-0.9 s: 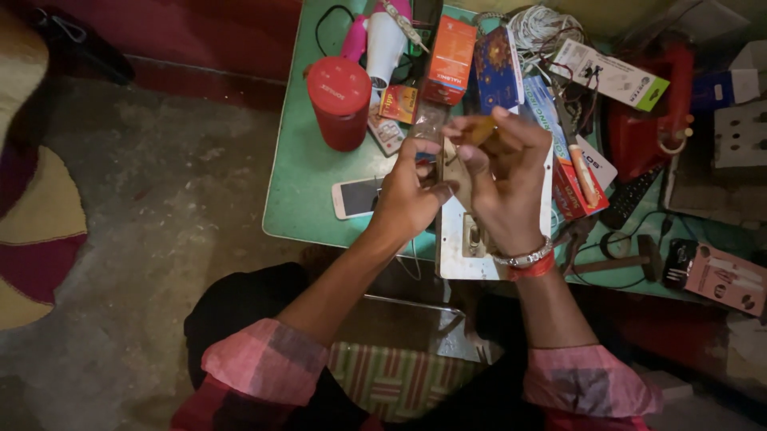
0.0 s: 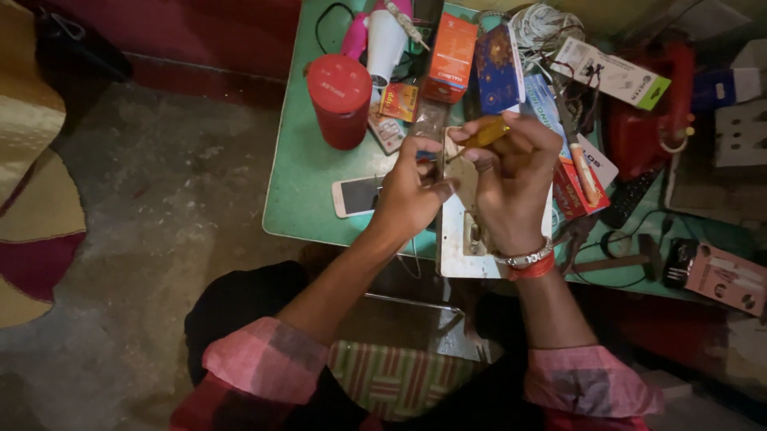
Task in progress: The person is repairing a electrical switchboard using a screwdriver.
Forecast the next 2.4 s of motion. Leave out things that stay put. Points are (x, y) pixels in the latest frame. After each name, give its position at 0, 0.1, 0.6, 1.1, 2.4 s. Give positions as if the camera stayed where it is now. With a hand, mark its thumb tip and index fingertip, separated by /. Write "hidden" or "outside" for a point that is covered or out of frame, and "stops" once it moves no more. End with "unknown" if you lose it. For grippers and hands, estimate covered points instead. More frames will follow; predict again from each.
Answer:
left hand: (456, 184)/(437, 147) (456, 184)/(437, 147) (452, 183)/(436, 147) (453, 182)/(435, 148) (447, 167)/(439, 161)
right hand: (471, 151)/(508, 122) (468, 154)/(505, 126) (477, 156)/(517, 135) (480, 155)/(516, 133) (469, 159)/(492, 120)

